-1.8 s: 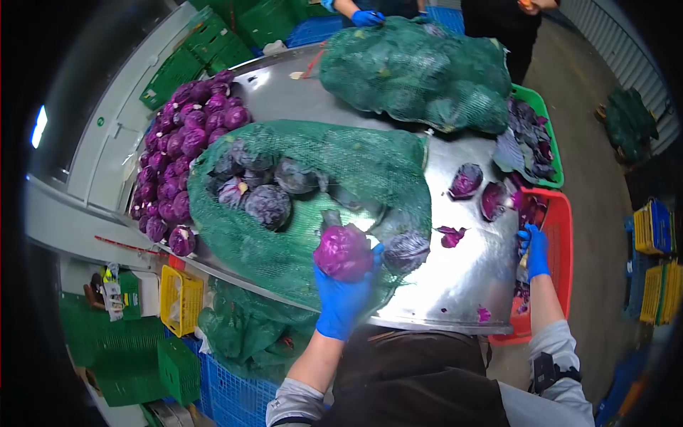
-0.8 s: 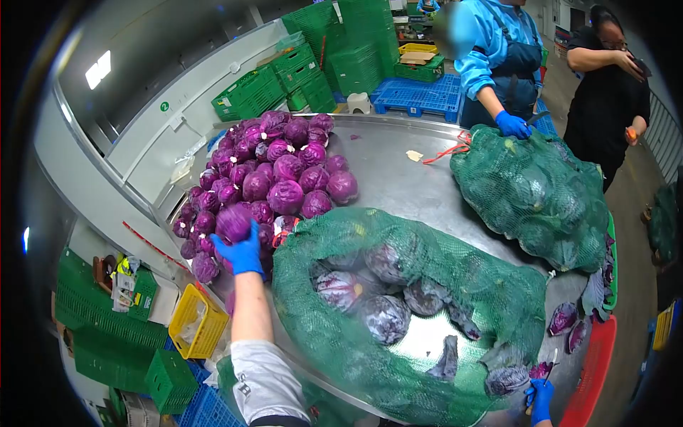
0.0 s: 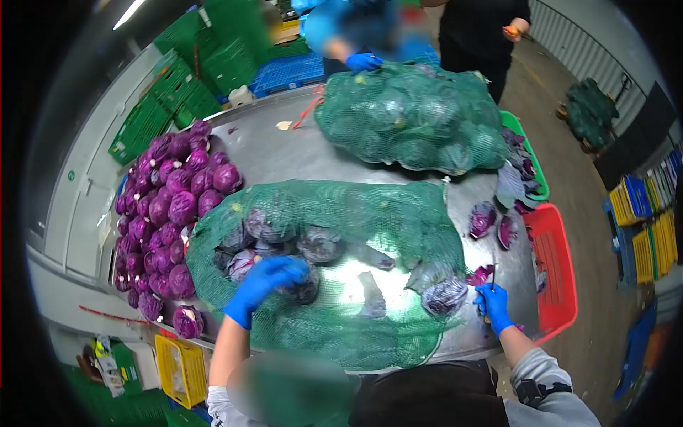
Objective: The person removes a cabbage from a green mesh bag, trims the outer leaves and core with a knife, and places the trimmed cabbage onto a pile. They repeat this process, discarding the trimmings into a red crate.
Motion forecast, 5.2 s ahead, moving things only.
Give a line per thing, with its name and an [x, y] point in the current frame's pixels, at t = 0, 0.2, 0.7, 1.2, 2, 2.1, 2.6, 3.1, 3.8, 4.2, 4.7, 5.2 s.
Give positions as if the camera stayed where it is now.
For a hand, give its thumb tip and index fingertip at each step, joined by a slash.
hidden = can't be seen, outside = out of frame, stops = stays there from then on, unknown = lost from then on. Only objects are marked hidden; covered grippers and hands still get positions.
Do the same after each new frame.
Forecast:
large red cabbage: hidden hidden hidden hidden [406, 293] [429, 291] [495, 286] [494, 281] [510, 294] [502, 301] [492, 293] [501, 290]
knife with wooden handle: [492, 285] [492, 285] [490, 282] [488, 280] [482, 286] [476, 284] [529, 306] [509, 297] [530, 297] [538, 288] [517, 292] [517, 270]
left hand: [294, 273]/[303, 269] [364, 278]/[369, 256] [378, 209]/[370, 199] [365, 225]/[359, 214] [398, 307]/[380, 274] [418, 314]/[402, 280] [502, 285]/[478, 271] [501, 276]/[478, 268] [500, 294]/[495, 284] [499, 316]/[502, 280] [508, 309]/[503, 270] [518, 300]/[507, 272]
right hand: [483, 288]/[478, 291] [482, 288]/[478, 291] [484, 293]/[479, 293] [484, 291]/[479, 293] [478, 294]/[475, 295] [477, 295]/[473, 290] [526, 309]/[525, 300] [506, 306]/[509, 303] [527, 305]/[524, 297] [532, 291]/[540, 274] [513, 300]/[522, 278] [518, 286]/[521, 280]

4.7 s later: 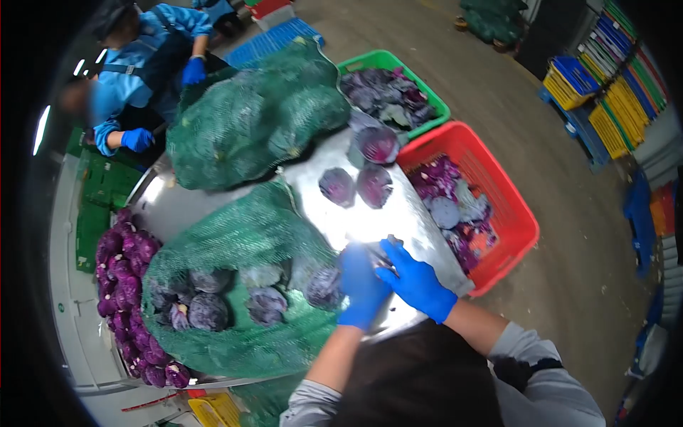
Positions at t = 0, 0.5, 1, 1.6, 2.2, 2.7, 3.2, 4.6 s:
large red cabbage: [365, 267] [366, 264] [371, 276] [379, 275] [394, 265] [395, 264] [395, 278] [390, 307]
knife with wooden handle: [384, 260] [373, 236] [443, 216] [421, 228] [427, 252] [394, 258] [444, 209] [435, 248]
left hand: [399, 276]/[368, 238] [398, 266]/[366, 241] [391, 293]/[360, 262] [387, 291]/[366, 255] [409, 277]/[366, 248] [416, 265]/[392, 243] [414, 297]/[372, 260] [403, 333]/[376, 282]
right hand: [380, 272]/[386, 242] [378, 255]/[387, 244] [438, 224]/[442, 216] [415, 241]/[419, 222] [421, 263]/[424, 252] [408, 269]/[409, 242] [431, 227]/[442, 214] [432, 261]/[434, 265]

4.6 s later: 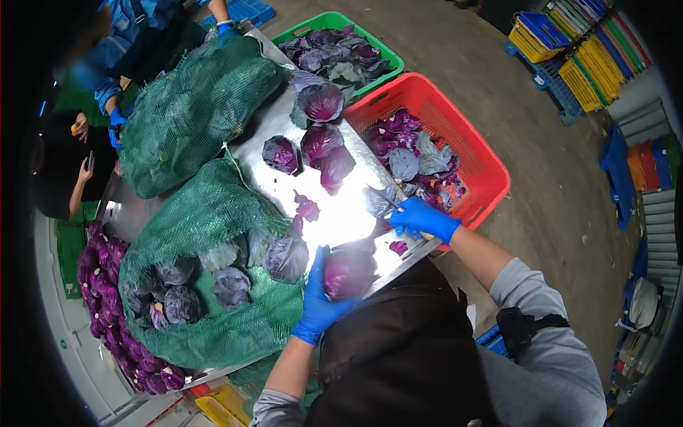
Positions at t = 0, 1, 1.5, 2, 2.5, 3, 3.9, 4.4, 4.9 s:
large red cabbage: [347, 273] [342, 250] [341, 253] [352, 240] [355, 241] [342, 244] [327, 247] [338, 252] [341, 262]
knife with wooden handle: [392, 204] [344, 241] [394, 198] [368, 220] [378, 195] [343, 239] [390, 204] [324, 240] [351, 198]
left hand: [365, 300]/[328, 248] [341, 248]/[318, 241] [313, 254]/[329, 240] [380, 244]/[336, 216] [383, 260]/[332, 228] [363, 249]/[332, 224] [343, 261]/[303, 234] [362, 252]/[336, 230] [355, 282]/[317, 246]
right hand: [390, 218]/[393, 222] [352, 257]/[360, 246] [380, 204]/[383, 207] [366, 235]/[372, 196] [370, 218]/[368, 208] [355, 250]/[357, 213] [396, 218]/[393, 204] [340, 252]/[337, 235] [357, 217]/[358, 216]

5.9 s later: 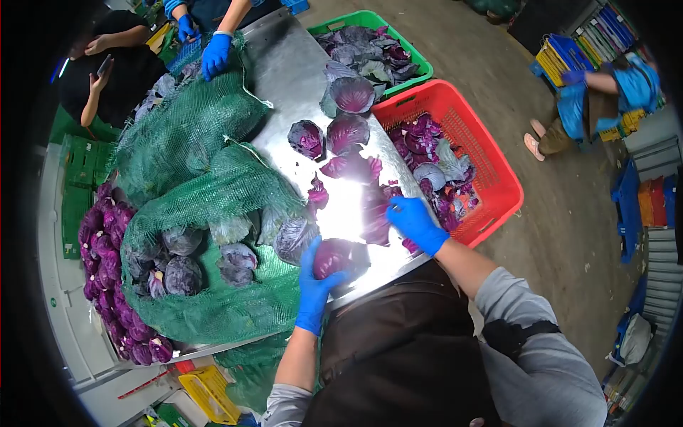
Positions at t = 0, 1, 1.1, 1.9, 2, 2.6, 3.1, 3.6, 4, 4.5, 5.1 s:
large red cabbage: [338, 263] [279, 282] [273, 290] [135, 328] [130, 329] [135, 323] [135, 323] hidden hidden hidden hidden
veined red cabbage: [182, 275] [182, 275] [182, 275] [182, 275] [182, 275] [182, 275] [185, 275] [186, 274] [241, 263] [345, 232] [346, 229]
knife with wooden handle: [392, 206] [378, 205] [381, 185] [351, 210] [356, 208] [344, 208] [339, 204] [339, 198] [329, 205] [395, 216] [380, 225]
bunch of cabbage leaves: [368, 197] [355, 159] [360, 138] hidden hidden hidden hidden hidden [416, 137] stops
left hand: [347, 275]/[321, 240] [295, 282]/[289, 260] [277, 292]/[275, 269] [125, 348]/[128, 331] [119, 344]/[122, 329] [98, 299]/[104, 285] [193, 293]/[163, 267] [187, 278]/[169, 259] [205, 273]/[217, 256] [348, 231]/[309, 219] [344, 227]/[311, 216]
right hand: [386, 213]/[387, 206] [358, 200]/[350, 197] [367, 181]/[360, 176] [345, 203]/[347, 208] [350, 201]/[351, 206] [338, 205]/[340, 211] [333, 208]/[331, 211] [330, 210]/[329, 213] [322, 220]/[319, 219] [386, 220]/[385, 206] [378, 233]/[383, 234]

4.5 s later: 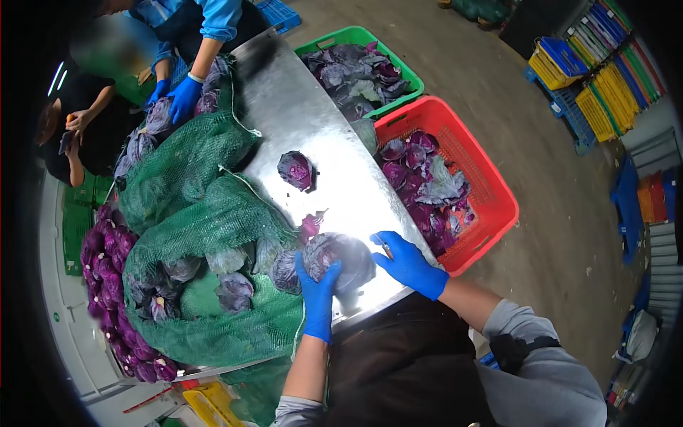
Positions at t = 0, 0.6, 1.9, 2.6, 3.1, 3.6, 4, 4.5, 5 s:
veined red cabbage: [336, 263] [337, 259] [342, 256] [345, 254] [362, 248] [377, 250] [373, 255] [370, 252] [364, 262]
knife with wooden handle: [384, 248] [370, 256] [342, 247] [345, 237] [391, 230] [408, 200] [397, 214] [399, 235] [402, 202]
left hand: [337, 265]/[300, 252] [333, 260]/[302, 248] [366, 272]/[317, 236] [364, 282]/[330, 229] [362, 271]/[324, 225] [395, 267]/[355, 229] [380, 278]/[342, 228] [387, 275]/[346, 230] [371, 290]/[337, 236]
right hand: [374, 252]/[374, 237] [367, 264]/[373, 264] [351, 263]/[344, 233] [355, 244]/[356, 225] [377, 243]/[379, 222] [400, 208]/[395, 210] [391, 220]/[397, 196] [390, 246]/[392, 220] [399, 209]/[403, 202]

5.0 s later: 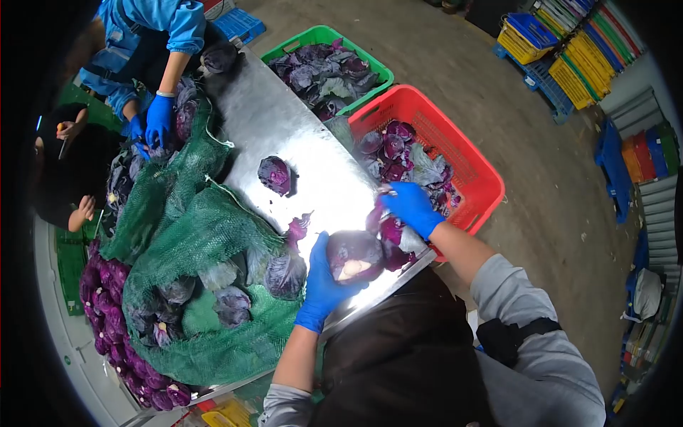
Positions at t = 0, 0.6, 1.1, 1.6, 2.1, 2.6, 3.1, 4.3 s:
veined red cabbage: [354, 257] [356, 262] [354, 236] [363, 241] [352, 247] [352, 247] [354, 241] [355, 237]
knife with wooden handle: [384, 192] [405, 208] [357, 231] [366, 180] [366, 228] [375, 224] [351, 211] [356, 205]
left hand: [365, 284]/[323, 235] [369, 280]/[317, 250] [375, 254]/[329, 223] [378, 259]/[346, 223] [367, 271]/[320, 235] [367, 272]/[320, 234] [363, 254]/[312, 232] [370, 246]/[324, 216]
right hand: [382, 200]/[385, 192] [399, 219]/[407, 208] [371, 242]/[373, 208] [370, 202]/[368, 204] [368, 230]/[368, 200] [374, 238]/[371, 218] [367, 234]/[373, 220] [358, 215]/[363, 209]

